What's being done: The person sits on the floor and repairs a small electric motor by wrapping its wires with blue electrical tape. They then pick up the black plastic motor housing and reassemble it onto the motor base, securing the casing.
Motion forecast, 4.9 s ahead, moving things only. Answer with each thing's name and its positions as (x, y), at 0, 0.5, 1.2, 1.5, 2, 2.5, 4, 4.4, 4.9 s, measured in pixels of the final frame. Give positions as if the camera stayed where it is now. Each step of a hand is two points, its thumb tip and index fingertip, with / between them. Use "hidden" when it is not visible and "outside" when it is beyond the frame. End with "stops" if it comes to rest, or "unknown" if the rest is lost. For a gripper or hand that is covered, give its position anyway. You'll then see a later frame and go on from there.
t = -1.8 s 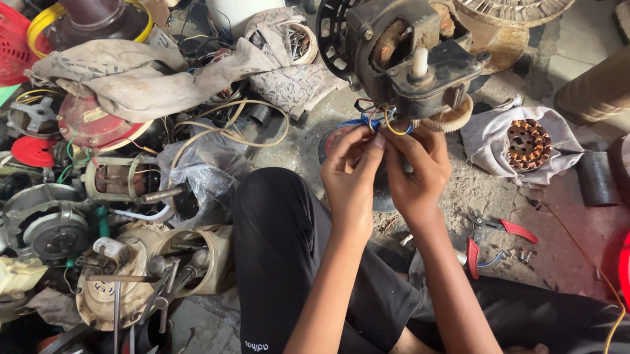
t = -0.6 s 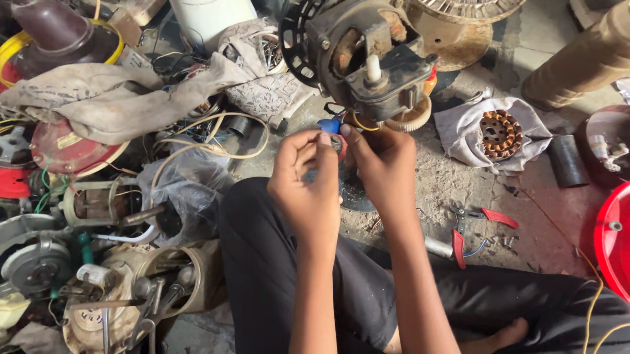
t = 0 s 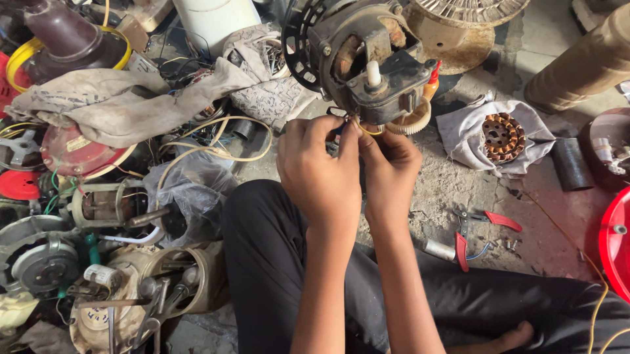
left hand: (353, 124)/(337, 125) (341, 125)/(333, 134) (352, 139)/(339, 130) (340, 143)/(327, 128) (338, 138)/(325, 126) (341, 131)/(318, 114) (346, 145)/(332, 127) (343, 139)/(320, 131) (342, 144)/(315, 127)
right hand: (363, 134)/(361, 125) (382, 136)/(379, 143) (375, 151)/(361, 152) (353, 141)/(356, 129) (358, 137)/(360, 123) (359, 140)/(363, 127) (363, 147)/(367, 131) (361, 146)/(364, 134) (369, 146)/(368, 132)

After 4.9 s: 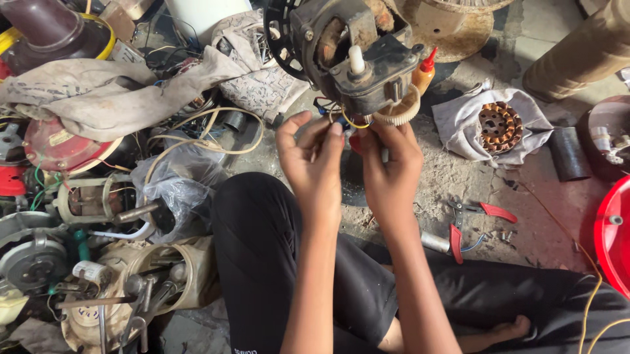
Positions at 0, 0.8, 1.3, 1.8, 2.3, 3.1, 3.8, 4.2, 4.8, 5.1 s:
bundle of coloured motor wires: (341, 113) (348, 113) (352, 106) (337, 103) (332, 103) (340, 106) (351, 130) stops
left hand: (337, 130)/(310, 114) (348, 132)/(325, 118) (348, 131)/(322, 114) (343, 130)/(322, 117) (338, 124)/(320, 110) (304, 146)/(293, 135) (287, 140)/(280, 135) (324, 238)/(325, 234) outside/(412, 353) outside
right hand: (365, 131)/(363, 118) (377, 142)/(381, 130) (362, 135)/(355, 129) (366, 129)/(356, 127) (362, 129)/(358, 126) (368, 133)/(365, 123) (437, 294)/(407, 277) unknown

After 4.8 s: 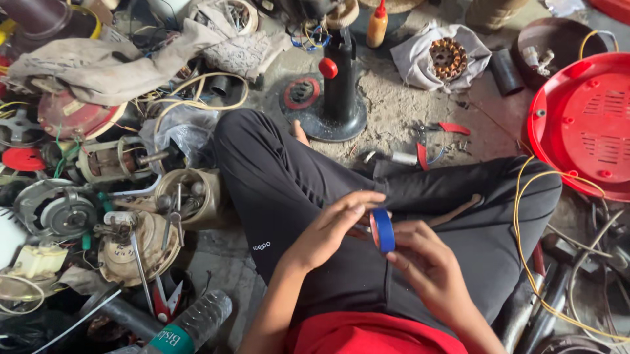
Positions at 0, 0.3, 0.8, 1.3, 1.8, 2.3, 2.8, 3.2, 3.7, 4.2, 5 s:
roll of blue electrical tape: (382, 230) (381, 229) (393, 219) (388, 224) (389, 223) (379, 236) (429, 106) (444, 99) (479, 80) (464, 194) (454, 273)
left hand: (360, 208)/(379, 200) (367, 215)/(383, 197) (383, 231)/(389, 214) (373, 194)/(366, 191) (394, 206)/(389, 199) (341, 160)/(336, 154) (362, 180)/(341, 128) (355, 133)/(398, 103) (435, 114)/(446, 140) (405, 232)/(382, 229) (294, 192)/(344, 198)
right hand: (389, 259)/(384, 245) (393, 256)/(385, 234) (392, 244)/(395, 231) (394, 253)/(395, 239) (395, 245)/(392, 232) (399, 236)/(386, 232) (444, 114)/(395, 93) (446, 127)/(374, 125) (500, 106)/(449, 76) (411, 238)/(411, 222) (467, 271)/(437, 229)

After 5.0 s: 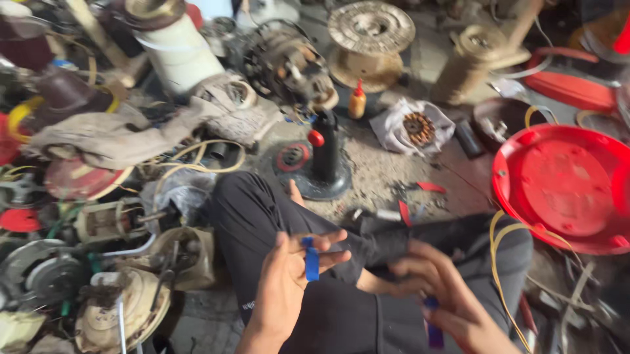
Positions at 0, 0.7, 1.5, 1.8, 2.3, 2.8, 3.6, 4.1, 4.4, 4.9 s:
roll of blue electrical tape: (433, 321) (383, 332) hidden hidden hidden hidden hidden hidden hidden hidden
strip of blue tape: (311, 260) (336, 225) (363, 242) (356, 228) (350, 231) (350, 226) (317, 125) (308, 110) stops
bundle of coloured motor wires: (297, 115) (297, 115) (297, 115) (298, 101) stops
left hand: (279, 237)/(325, 244) (314, 193)/(360, 216) (325, 140)/(341, 137) (317, 108)/(323, 105) (296, 101)/(310, 107) (328, 110)/(313, 101) (304, 102)/(305, 104) (299, 107)/(301, 112) stops
right hand: (444, 318)/(414, 275) (349, 218)/(350, 204) (374, 230)/(383, 224) (367, 225)/(370, 219) (362, 224)/(364, 219) (364, 224)/(367, 218) (324, 128)/(327, 117) (314, 113)/(318, 105) stops

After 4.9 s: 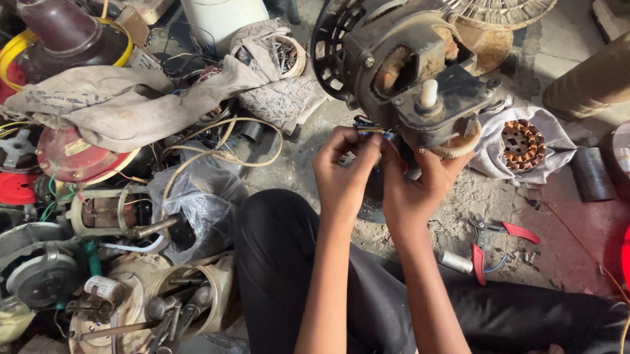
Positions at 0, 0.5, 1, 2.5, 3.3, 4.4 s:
strip of blue tape: (387, 136) (381, 136) (376, 135) (379, 158) (376, 139) (386, 140)
left hand: (376, 138)/(371, 146) (377, 148)/(372, 139) (368, 140)/(353, 131) (374, 153)/(350, 130) (370, 143)/(343, 136) (382, 151)/(360, 135)
right hand: (391, 147)/(405, 134) (390, 142)/(391, 135) (390, 148)/(392, 138) (393, 157)/(395, 139) (389, 147)/(393, 140) (394, 149)/(425, 117)

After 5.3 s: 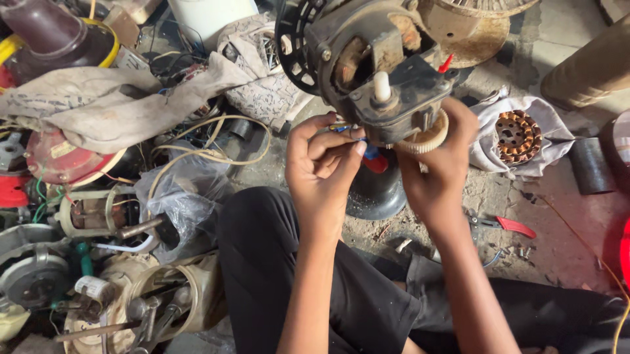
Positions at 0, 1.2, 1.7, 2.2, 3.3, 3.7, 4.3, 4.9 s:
strip of blue tape: (370, 150) (366, 135) (372, 135) hidden (362, 121) (360, 135) (360, 138) (353, 131)
bundle of coloured motor wires: (346, 128) (346, 128) (351, 126) (340, 128) (342, 114) (348, 129) stops
left hand: (362, 145)/(332, 119) (355, 137)/(325, 123) (364, 130)/(335, 111) (361, 128)/(323, 113) (350, 125)/(311, 110) (349, 145)/(319, 137) (348, 143)/(315, 141) (366, 132)/(325, 125)
right hand: (398, 144)/(398, 135) (377, 143)/(366, 146) (373, 147)/(361, 140) (369, 146)/(361, 152) (386, 147)/(383, 138) (371, 144)/(375, 149) (387, 135)/(376, 141) (382, 134)/(382, 143)

